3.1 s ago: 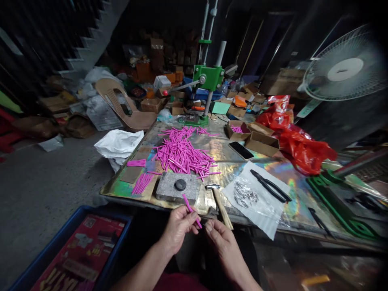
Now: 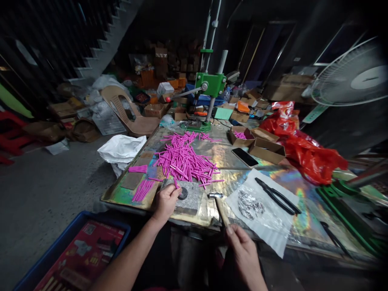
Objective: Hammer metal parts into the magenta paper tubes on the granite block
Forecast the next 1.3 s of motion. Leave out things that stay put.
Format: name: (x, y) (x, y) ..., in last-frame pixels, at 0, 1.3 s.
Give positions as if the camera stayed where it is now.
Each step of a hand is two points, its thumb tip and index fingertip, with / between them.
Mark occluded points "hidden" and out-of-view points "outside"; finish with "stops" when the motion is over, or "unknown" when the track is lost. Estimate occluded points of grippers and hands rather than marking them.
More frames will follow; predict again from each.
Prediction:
magenta paper tube: (176, 185) (184, 188)

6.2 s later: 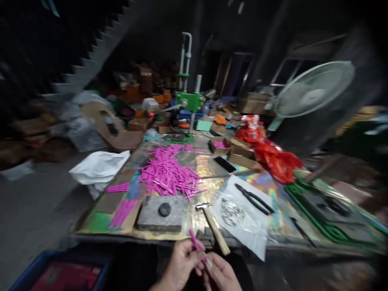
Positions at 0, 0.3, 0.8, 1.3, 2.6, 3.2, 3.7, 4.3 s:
magenta paper tube: (198, 246) (197, 245) (197, 246) (196, 244) (189, 242) (190, 242) (191, 243) (176, 228)
left hand: (206, 249)/(204, 251) (205, 247)/(202, 250) (205, 248)/(201, 250) (203, 245)/(201, 249) (195, 241)/(194, 243) (197, 242)/(196, 245) (197, 242)/(197, 247) (180, 225)/(180, 231)

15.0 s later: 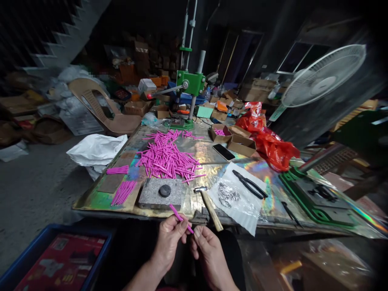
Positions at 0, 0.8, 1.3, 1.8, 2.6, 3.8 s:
wooden-handled hammer: (209, 207) (209, 207) (209, 207) (208, 202) hidden (187, 183)
magenta paper tube: (181, 219) (156, 187) (155, 186) (163, 181) (165, 185) (167, 186)
left hand: (189, 219)/(188, 223) (162, 188)/(160, 189) (162, 187)/(161, 188) (165, 187)/(165, 186) (164, 189)/(168, 192) (164, 190)/(168, 196)
right hand: (195, 228)/(195, 242) (200, 229)/(200, 241) (201, 231)/(201, 241) (218, 209)/(217, 220) unknown

